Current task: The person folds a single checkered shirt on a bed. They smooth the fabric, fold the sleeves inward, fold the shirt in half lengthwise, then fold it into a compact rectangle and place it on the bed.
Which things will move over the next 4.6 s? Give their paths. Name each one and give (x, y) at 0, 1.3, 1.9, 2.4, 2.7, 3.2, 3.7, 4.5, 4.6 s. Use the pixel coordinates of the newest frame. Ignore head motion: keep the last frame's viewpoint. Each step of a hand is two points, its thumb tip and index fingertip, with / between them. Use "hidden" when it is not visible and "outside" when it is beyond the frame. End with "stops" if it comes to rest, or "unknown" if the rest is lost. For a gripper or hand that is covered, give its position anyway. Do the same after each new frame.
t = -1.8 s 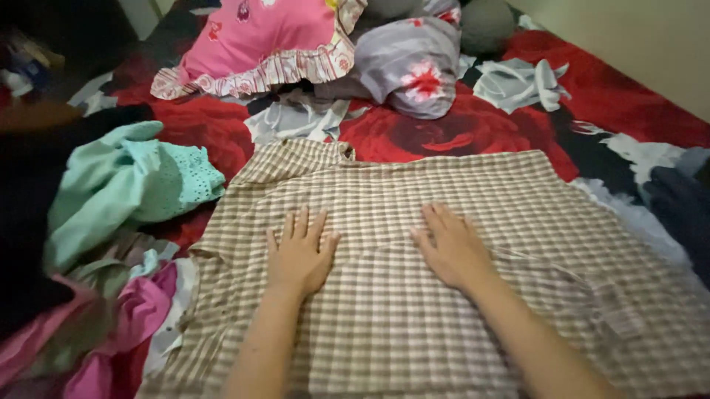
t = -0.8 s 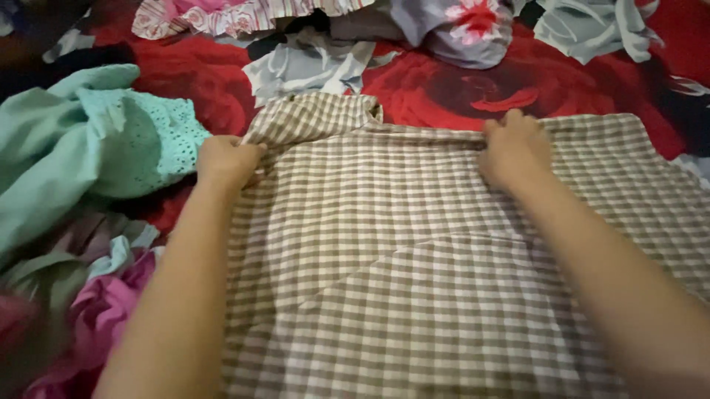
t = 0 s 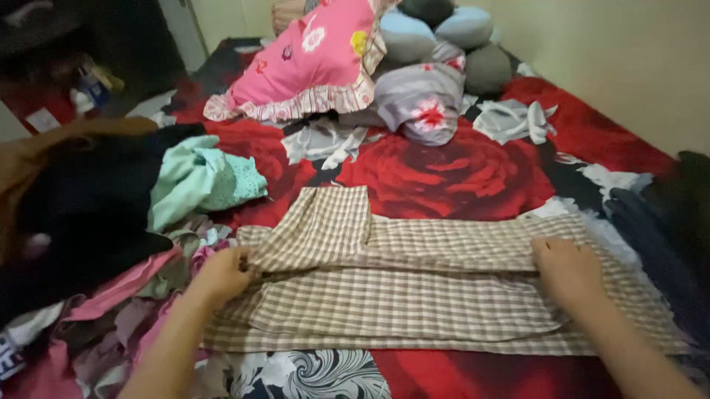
brown and white checkered shirt: (422, 283) (404, 279) (394, 272) (425, 282) (430, 285) (426, 287) (429, 291) (418, 287) (418, 287)
left hand: (258, 277)/(259, 265) (337, 265)/(312, 237) (341, 267)/(307, 242) (303, 280)/(294, 257) (255, 277)/(242, 262) (323, 285)/(319, 271) (307, 278)/(293, 283) (354, 256)/(339, 236) (328, 254)/(314, 232)
right hand: (542, 262)/(542, 253) (345, 189)/(345, 199) (347, 149)/(342, 147) (363, 273)/(356, 275) (354, 308)/(357, 326) (369, 279)/(387, 266) (346, 364)/(379, 372) (428, 255)/(451, 232) (458, 247)/(484, 228)

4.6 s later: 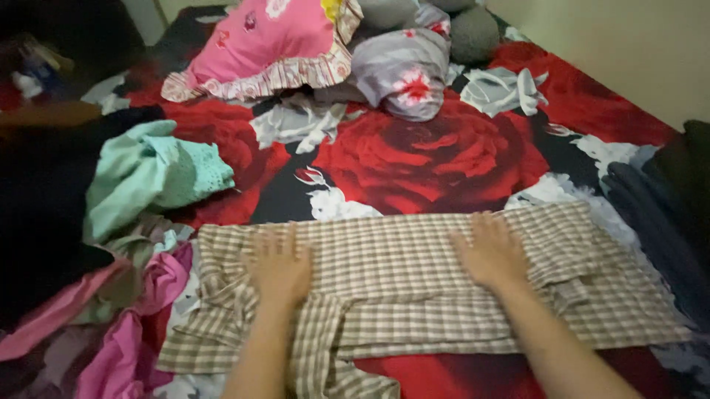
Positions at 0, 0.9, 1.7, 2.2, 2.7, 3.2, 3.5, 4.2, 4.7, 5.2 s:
brown and white checkered shirt: (408, 288) (408, 288) (408, 288) (408, 288) (408, 288) (399, 285) (400, 284) (419, 277) stops
left hand: (309, 249)/(292, 224) (434, 245)/(410, 216) (453, 245)/(438, 215) (458, 246)/(433, 217) (480, 277)/(460, 236) (455, 287)/(452, 264) (459, 289)/(460, 272) (434, 241)/(426, 212) (440, 245)/(419, 212) (361, 260)/(347, 226)
right hand: (452, 234)/(480, 211) (521, 224)/(544, 205) (513, 222)/(535, 201) (458, 227)/(461, 197) (485, 247)/(500, 218) (594, 286)/(572, 259) (599, 292)/(582, 283) (440, 235)/(450, 208) (548, 226)/(574, 204) (413, 246)/(426, 215)

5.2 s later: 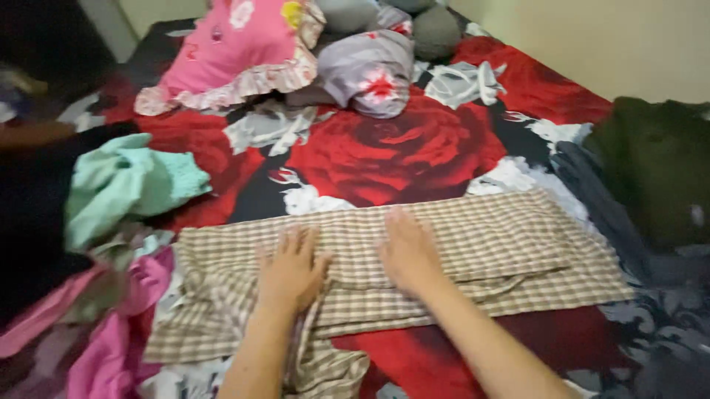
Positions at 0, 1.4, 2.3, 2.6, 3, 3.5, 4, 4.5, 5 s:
brown and white checkered shirt: (383, 272) (383, 272) (383, 272) (383, 272) (400, 275) (399, 290) (395, 280) (393, 276) (394, 295)
left hand: (332, 257)/(318, 227) (287, 241)/(288, 209) (289, 242)/(276, 213) (268, 258)/(245, 238) (247, 302)/(244, 285) (226, 341)/(198, 286) (233, 302)/(219, 265) (265, 314)/(261, 267) (242, 305)/(237, 278)
right hand: (382, 242)/(393, 211) (309, 251)/(311, 222) (320, 247)/(332, 218) (328, 256)/(349, 218) (339, 286)/(352, 280) outside (481, 178)/(484, 173) (449, 120)/(441, 108) (412, 77)/(407, 63)

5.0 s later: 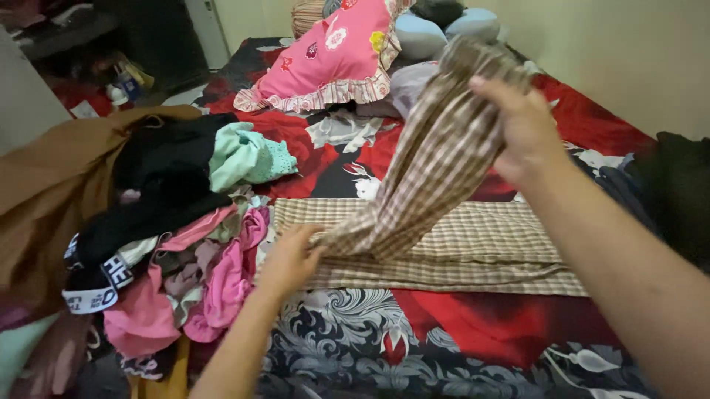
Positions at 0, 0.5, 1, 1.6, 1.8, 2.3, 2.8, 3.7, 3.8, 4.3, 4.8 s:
left hand: (321, 249)/(319, 230) (334, 231)/(328, 224) (331, 269)/(327, 268) (340, 242)/(322, 242) (326, 232)/(319, 235) (324, 207)/(321, 189) (305, 216)/(299, 211) (389, 237)/(380, 222) (388, 238)/(380, 222) (332, 231)/(316, 213) (404, 241)/(395, 218)
right hand: (477, 82)/(474, 76) (454, 103)/(449, 96) (522, 108)/(510, 104) (544, 213)/(536, 214) (554, 215)/(549, 212) (478, 215)/(491, 198) (390, 268)/(388, 261) (398, 242)/(398, 233) (398, 243)/(398, 234) (467, 230)/(490, 211) (395, 227)/(401, 212)

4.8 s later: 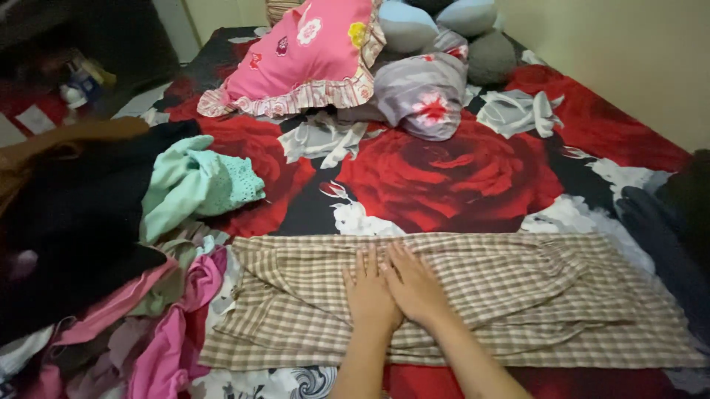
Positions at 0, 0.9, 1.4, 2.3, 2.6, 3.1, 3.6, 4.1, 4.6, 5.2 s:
brown and white checkered shirt: (438, 301) (438, 301) (438, 301) (438, 301) (438, 301) (434, 295) (386, 292) (356, 296) (354, 303) (354, 303)
left hand: (397, 285)/(385, 254) (401, 265)/(387, 235) (286, 279)/(260, 255) (560, 298)/(530, 258) (580, 304)/(548, 261) (568, 290)/(545, 263) (405, 237)/(437, 238) (347, 248)/(382, 236) (348, 253)/(389, 247) (383, 254)/(361, 241)
right hand: (385, 268)/(392, 245) (420, 261)/(433, 235) (506, 266)/(530, 240) (624, 301)/(647, 292) (607, 289)/(636, 284) (571, 283)/(581, 262) (458, 246)/(455, 229) (436, 284)/(444, 248) (424, 295)/(430, 254) (433, 290)/(436, 264)

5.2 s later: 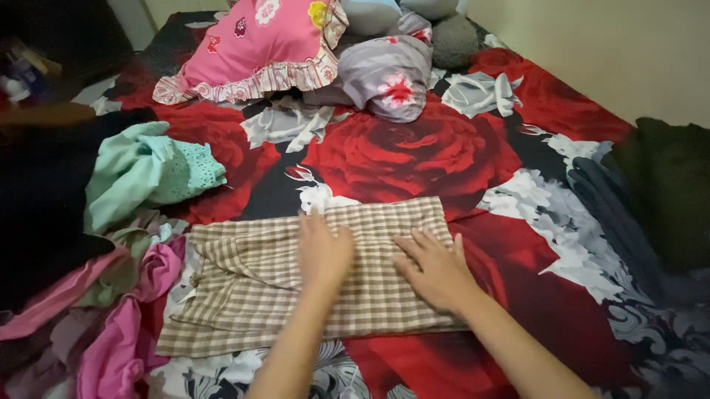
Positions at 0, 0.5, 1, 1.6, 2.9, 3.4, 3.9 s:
brown and white checkered shirt: (316, 277) (316, 277) (316, 277) (316, 277) (329, 266) (364, 258) (374, 295)
left hand: (347, 229)/(325, 218) (388, 253)/(380, 228) (389, 255)/(364, 229) (379, 231)/(363, 209) (357, 272)/(334, 249) (407, 243)/(397, 228) (354, 229)/(395, 235)
right hand: (396, 262)/(400, 237) (391, 241)/(405, 213) (422, 264)/(435, 228) (392, 234)/(412, 203) (453, 263)/(484, 244) (471, 211)/(457, 200) (414, 253)/(423, 226)

